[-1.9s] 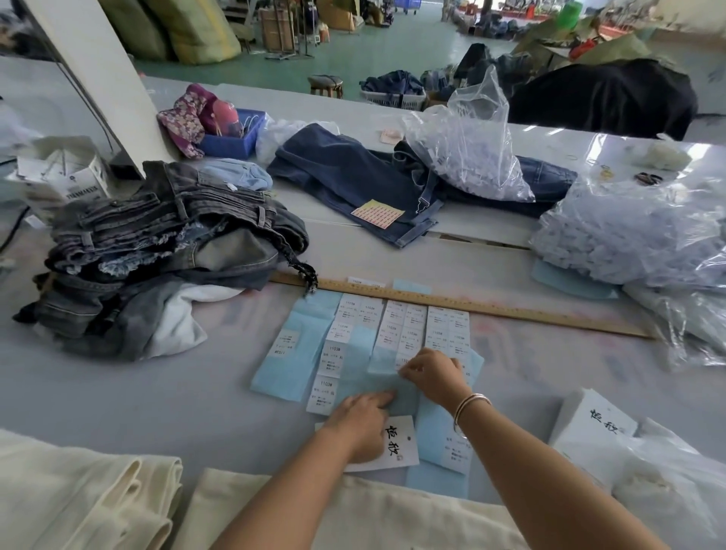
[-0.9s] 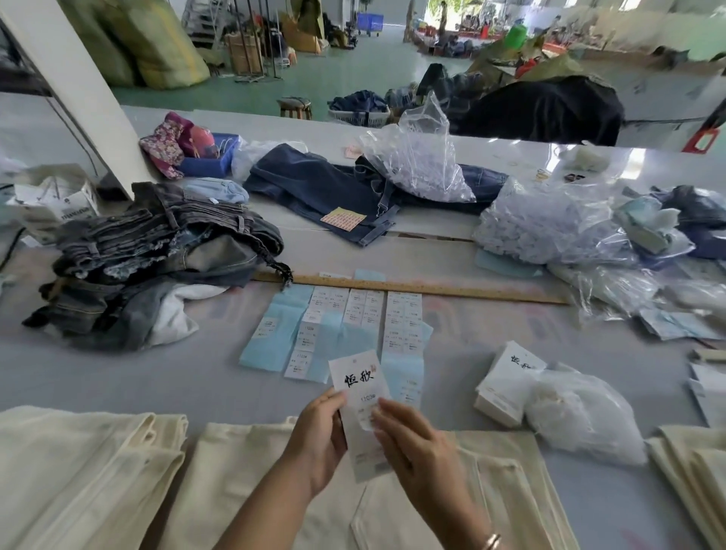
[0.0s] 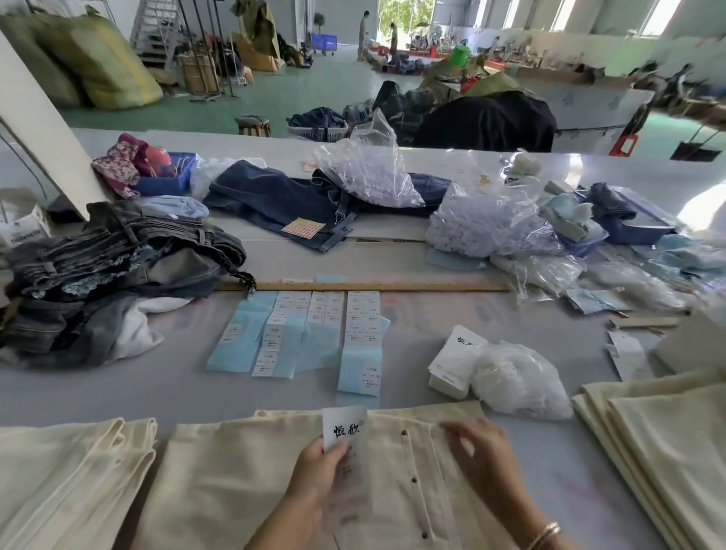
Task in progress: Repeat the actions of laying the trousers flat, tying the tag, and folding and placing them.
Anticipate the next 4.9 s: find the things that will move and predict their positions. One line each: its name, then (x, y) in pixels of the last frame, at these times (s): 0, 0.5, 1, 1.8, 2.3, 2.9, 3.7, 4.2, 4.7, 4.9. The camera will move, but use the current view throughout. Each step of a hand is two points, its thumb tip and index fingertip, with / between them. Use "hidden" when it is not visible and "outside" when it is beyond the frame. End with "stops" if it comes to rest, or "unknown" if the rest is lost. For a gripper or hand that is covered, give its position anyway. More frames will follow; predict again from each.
white hang tag with black characters: (346, 463) (385, 485) (383, 486) (381, 490) (383, 467) (348, 480) (348, 480) (354, 467) (368, 478) (375, 473)
thin white tag string: hidden hidden hidden (530, 337) (519, 333) (522, 337) (453, 425) (410, 465) (432, 470) (466, 468)
left hand: (347, 444)/(354, 444) (382, 481)/(383, 448) (380, 474)/(383, 447) (376, 476)/(383, 448) (396, 442)/(389, 409) (500, 352)/(494, 346) (431, 416)/(448, 418) (413, 462)/(417, 456) (416, 455)/(403, 438) (412, 472)/(394, 440)
right hand: (448, 440)/(441, 433) (514, 366)/(508, 366) (513, 365)/(501, 374) (536, 324)/(531, 327) (524, 326)/(521, 331) (532, 330)/(535, 333) (468, 434)/(472, 448) (415, 489)/(398, 450) (436, 478)/(432, 486) (461, 479)/(463, 489)

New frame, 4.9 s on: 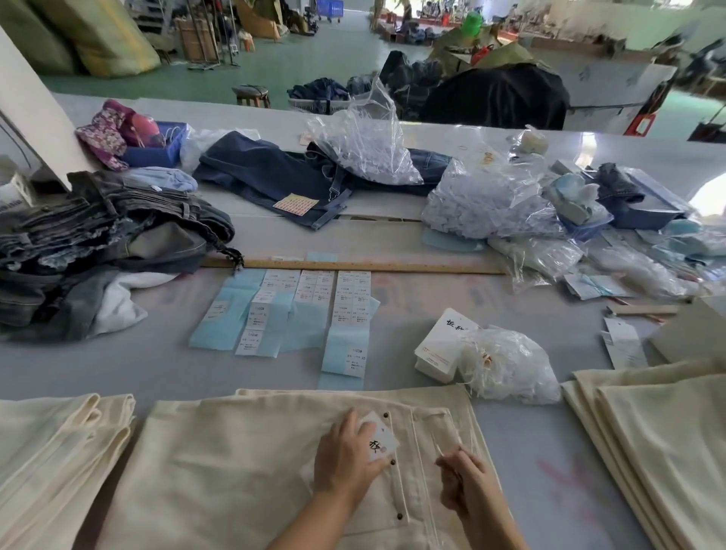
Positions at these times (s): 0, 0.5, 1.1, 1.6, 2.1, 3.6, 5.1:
white hang tag with black characters: (361, 451) (378, 462) (392, 492) (363, 495) (395, 482) (417, 492) (407, 498)
thin white tag string: (445, 452) (376, 435) (383, 432) (379, 440) (386, 438) (436, 410) (421, 418)
small white size sticker: hidden hidden hidden hidden (392, 499) (416, 488) (407, 499)
left hand: (391, 455)/(376, 422) (345, 431)/(363, 419) (356, 457)/(381, 428) (383, 450)/(387, 447) (389, 427)/(377, 436) (435, 410)/(430, 410) (427, 408)/(415, 412)
right hand: (439, 463)/(440, 473) (376, 429)/(378, 450) (387, 430)/(390, 455) (380, 441)/(379, 474) (407, 434)/(402, 416) (428, 423)/(423, 431) (420, 441)/(408, 427)

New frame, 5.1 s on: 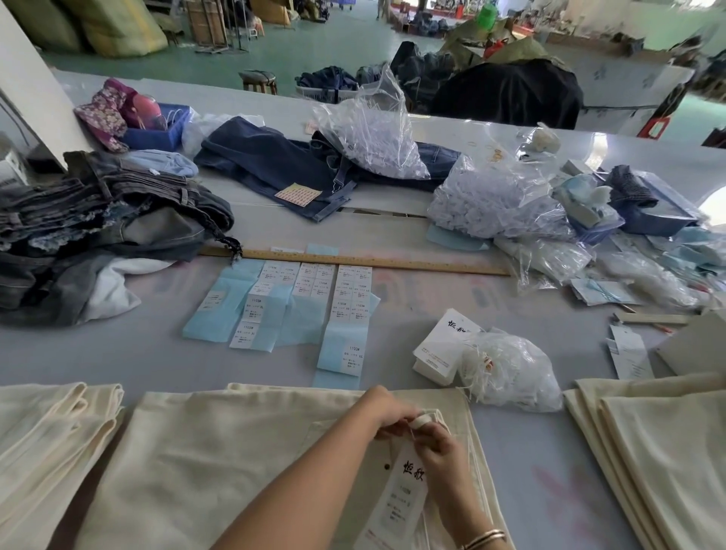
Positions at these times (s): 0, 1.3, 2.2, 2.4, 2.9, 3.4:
white hang tag with black characters: (399, 499) (419, 484) (452, 448) (448, 454) (435, 469) (423, 484)
thin white tag string: (417, 422) (449, 395) (428, 393) (421, 391) (429, 396) (422, 395)
small white size sticker: (399, 505) (420, 481) hidden hidden hidden hidden
left hand: (424, 412)/(411, 415) (430, 400)/(430, 403) (424, 395)/(428, 398) stops
right hand: (416, 446)/(403, 431) (470, 433)/(461, 422) (433, 389)/(427, 386) (423, 393)/(417, 390) (426, 393)/(419, 393) (425, 393)/(415, 397)

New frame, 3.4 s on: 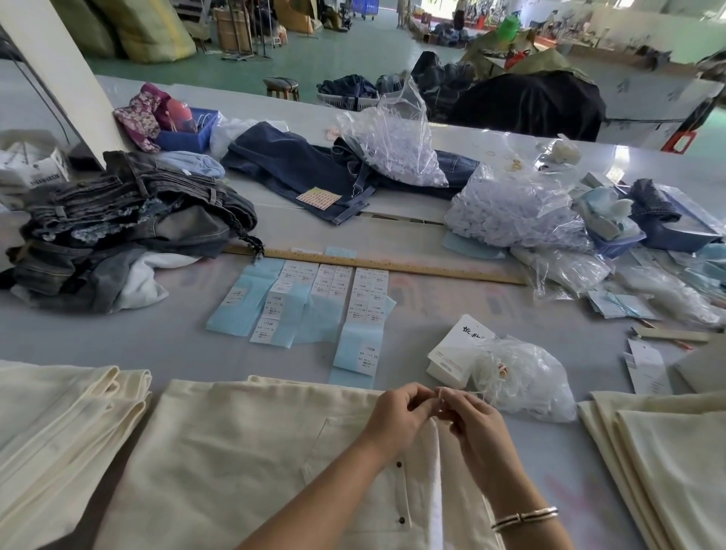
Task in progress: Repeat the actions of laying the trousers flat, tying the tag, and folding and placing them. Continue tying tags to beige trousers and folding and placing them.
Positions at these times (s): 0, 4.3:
beige trousers: (59, 437) (305, 454)
left hand: (437, 397)/(440, 402) (166, 349)/(171, 357)
right hand: (440, 393)/(431, 397) (489, 421)/(487, 402)

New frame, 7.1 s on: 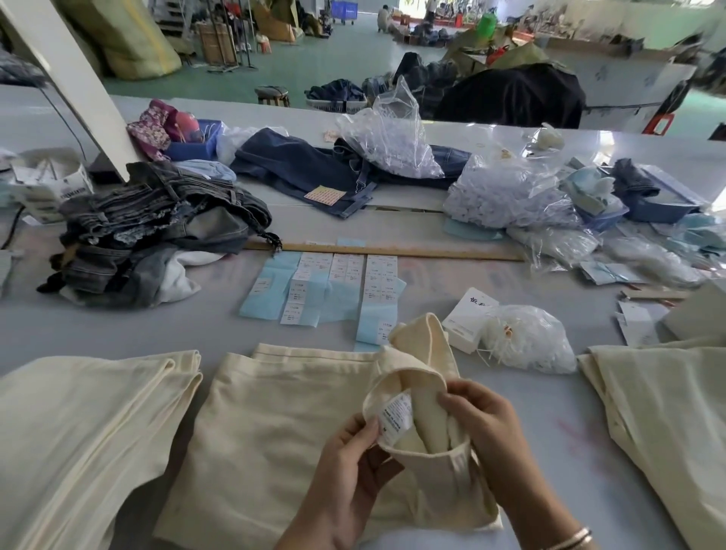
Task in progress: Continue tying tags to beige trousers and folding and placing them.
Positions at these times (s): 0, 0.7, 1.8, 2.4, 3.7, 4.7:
beige trousers: (323, 442) (342, 444) (364, 429) (338, 371) stops
white hang tag with black characters: hidden hidden (473, 307) (472, 306) (405, 316) hidden
white hang tag with black characters: hidden hidden hidden hidden (456, 291) (463, 306)
left hand: (386, 429)/(405, 420) (439, 448)/(456, 426) (376, 416)/(362, 371) (363, 403)/(364, 374) (414, 299)/(410, 301) (419, 331)/(424, 333)
right hand: (436, 400)/(426, 395) (499, 389)/(480, 397) (465, 325)/(461, 324) (471, 315)/(473, 321) (477, 277)/(476, 284) (459, 334)/(467, 320)

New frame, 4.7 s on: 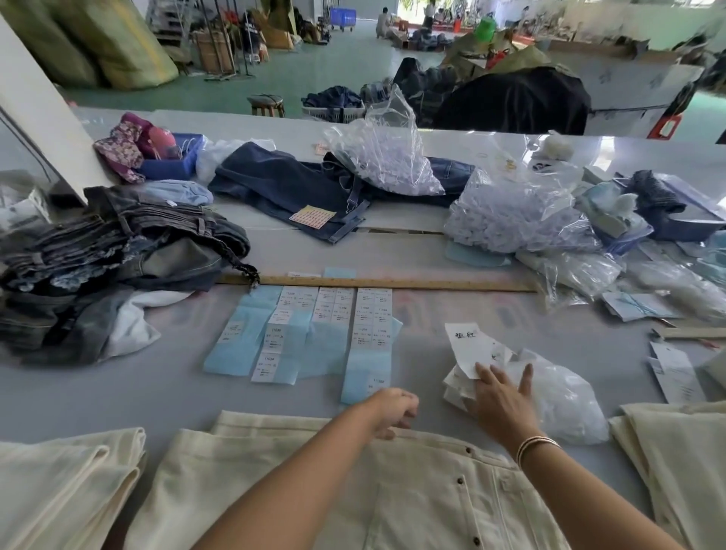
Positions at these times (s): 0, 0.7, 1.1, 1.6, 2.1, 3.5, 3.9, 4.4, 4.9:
white hang tag with black characters: hidden (333, 389) (362, 398) (368, 398) (366, 400) (357, 405) (357, 405) (368, 395) (366, 418)
white hang tag with black characters: (468, 350) (432, 346) stops
small white size sticker: hidden hidden hidden (379, 347) (379, 347) (378, 349) (378, 351) (444, 328) (395, 374)
left hand: (416, 399)/(422, 400) (334, 373)/(341, 373) (356, 382)/(361, 357) (355, 385)/(366, 363) (358, 387)/(361, 375) (352, 393)/(365, 379) (352, 391)/(362, 384) (353, 383)/(359, 382) (353, 397)/(372, 393)
right hand: (464, 397)/(474, 375) (370, 385)/(369, 402) (375, 351)/(373, 331) (372, 354)/(369, 342) (374, 361)/(370, 343) (394, 369)/(390, 359) (395, 368)/(396, 361) (454, 320)/(446, 321) (411, 403)/(402, 395)

